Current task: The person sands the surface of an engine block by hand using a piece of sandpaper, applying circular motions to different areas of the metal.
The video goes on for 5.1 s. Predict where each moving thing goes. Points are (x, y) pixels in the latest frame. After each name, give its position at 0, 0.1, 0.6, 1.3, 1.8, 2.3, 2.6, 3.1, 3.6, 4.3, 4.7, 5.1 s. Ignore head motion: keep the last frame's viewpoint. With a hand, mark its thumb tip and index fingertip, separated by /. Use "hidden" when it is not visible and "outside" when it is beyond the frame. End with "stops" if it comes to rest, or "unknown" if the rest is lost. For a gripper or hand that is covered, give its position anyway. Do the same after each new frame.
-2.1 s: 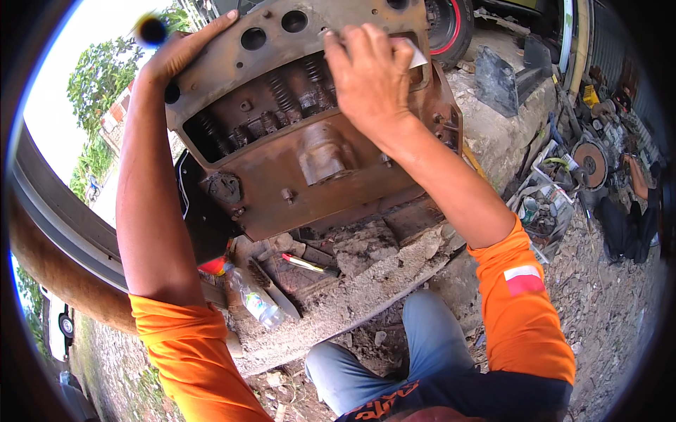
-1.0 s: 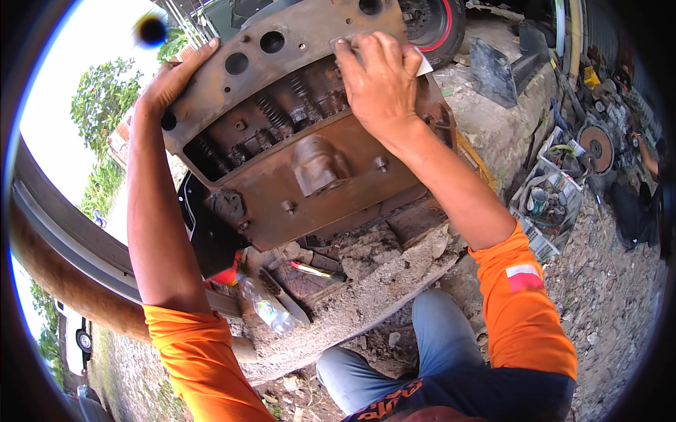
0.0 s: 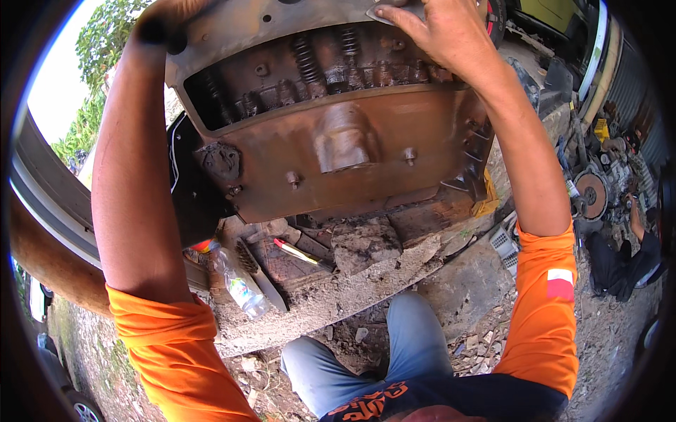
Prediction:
folded gray sandpaper: (382, 15) (381, 14) (365, 16) (359, 21) (381, 19) (377, 22) (358, 27) (376, 27) (367, 25) (386, 20) (398, 25) (410, 28)
right hand: (388, 12)/outside (382, 9)/outside (363, 4)/outside (353, 9)/outside (357, 9)/outside (362, 11)/outside (351, 12)/outside (354, 12)/outside (354, 10)/outside (363, 10)/outside (381, 9)/outside (388, 7)/outside

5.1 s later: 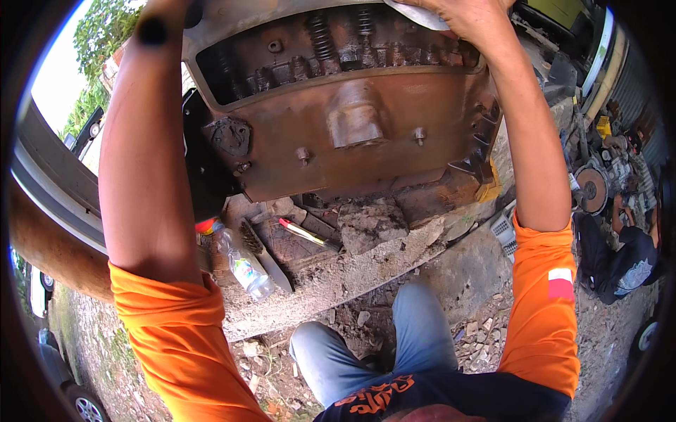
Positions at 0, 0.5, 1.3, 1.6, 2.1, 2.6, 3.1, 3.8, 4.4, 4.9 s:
folded gray sandpaper: (420, 16) (431, 11) (349, 53) (362, 55) (346, 57) (338, 60) (352, 58) (374, 58) (383, 66) (393, 42)
left hand: outside outside (272, 5)/outside (268, 4)/outside outside outside/(245, 1) (262, 2)/(248, 1) (271, 0)/(255, 1) stops
right hand: outside (397, 18)/outside (298, 63)/(365, 28) (287, 72)/(363, 24) (298, 69)/(363, 29) (287, 72)/(348, 30) (292, 72)/(351, 27) (325, 69)/(372, 36) (341, 89)/(373, 35) (349, 71)/(377, 13)

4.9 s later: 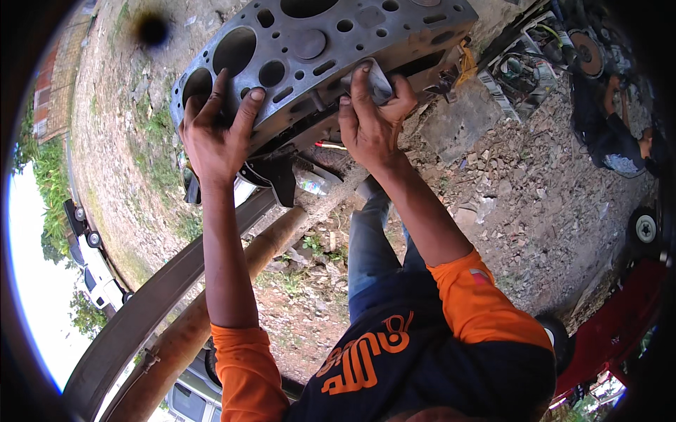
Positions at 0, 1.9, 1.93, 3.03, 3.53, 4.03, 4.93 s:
folded gray sandpaper: (371, 82) (362, 81) (364, 91) (373, 83) (386, 70) (392, 66) (371, 80)
left hand: (262, 95)/(223, 73) (260, 94)/(219, 82) (263, 92)/(220, 81) (272, 86)/(224, 79) (272, 86)/(222, 78) (271, 87)/(223, 81) (277, 87)/(225, 81)
right hand: (345, 105)/(354, 71) (334, 105)/(339, 71) (336, 107)/(341, 74) (340, 111)/(360, 66) (345, 104)/(368, 57) (343, 99)/(369, 50) (333, 113)/(339, 75)

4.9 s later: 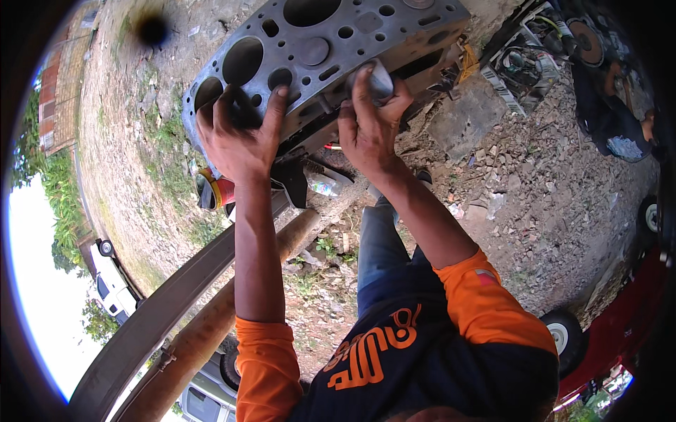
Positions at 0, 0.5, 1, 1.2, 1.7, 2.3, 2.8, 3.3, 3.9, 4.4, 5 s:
folded gray sandpaper: (374, 81) (346, 103) (353, 97) (357, 96) (349, 100) (359, 96) (368, 90) (378, 83) (379, 81) (398, 70) (399, 66)
left hand: (284, 93)/(234, 89) (286, 92)/(231, 88) (288, 92)/(232, 88) (286, 93)/(231, 89) (284, 92)/(231, 88) (280, 91)/(233, 89) (276, 94)/(228, 89) (271, 92)/(225, 88) stops
right hand: (339, 115)/(342, 78) (334, 132)/(323, 97) (340, 122)/(331, 87) (336, 117)/(337, 78) (339, 121)/(333, 85) (341, 123)/(343, 84) (345, 107)/(360, 67) (348, 100)/(379, 60) (353, 97)/(387, 55) (369, 92)/(393, 47) (384, 77)/(401, 44)

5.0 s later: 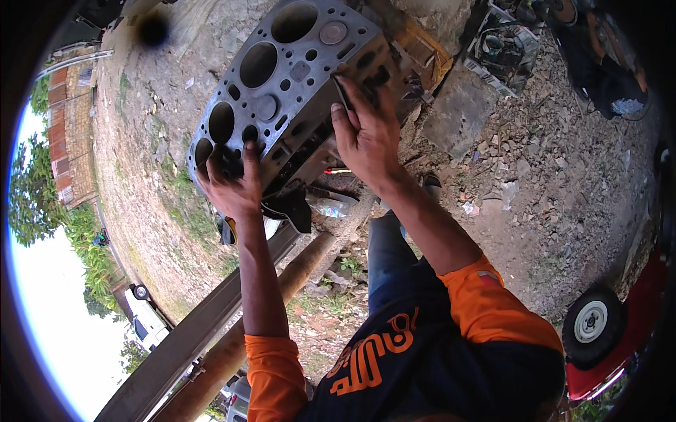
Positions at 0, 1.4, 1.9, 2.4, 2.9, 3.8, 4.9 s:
folded gray sandpaper: (344, 95) (370, 90) (365, 98) (357, 98) stops
right hand: (336, 108)/(340, 76) (357, 88)/(367, 77) (349, 91)/(358, 84) (343, 91)/(351, 80) stops

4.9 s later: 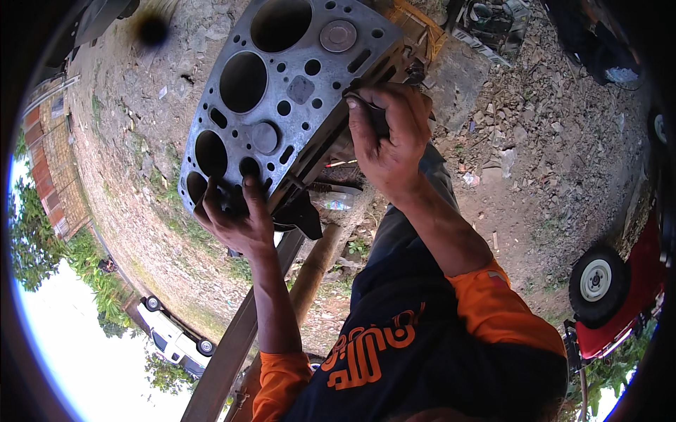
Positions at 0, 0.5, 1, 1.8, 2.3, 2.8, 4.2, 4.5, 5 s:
folded gray sandpaper: (372, 113) (374, 111) (377, 111) (376, 114) (381, 106) (385, 107) (383, 109) (401, 104) (391, 107)
left hand: (250, 175)/(210, 177) (250, 175)/(212, 176) (252, 173)/(213, 169) (272, 168)/(222, 159) stops
right hand: (351, 107)/(360, 96) (352, 104)/(361, 93) (352, 103)/(362, 95) (352, 107)/(361, 97) (359, 98)/(368, 89) (360, 100)/(368, 91) (363, 102)/(372, 95) (376, 94)/(388, 87) (368, 96)/(378, 90)

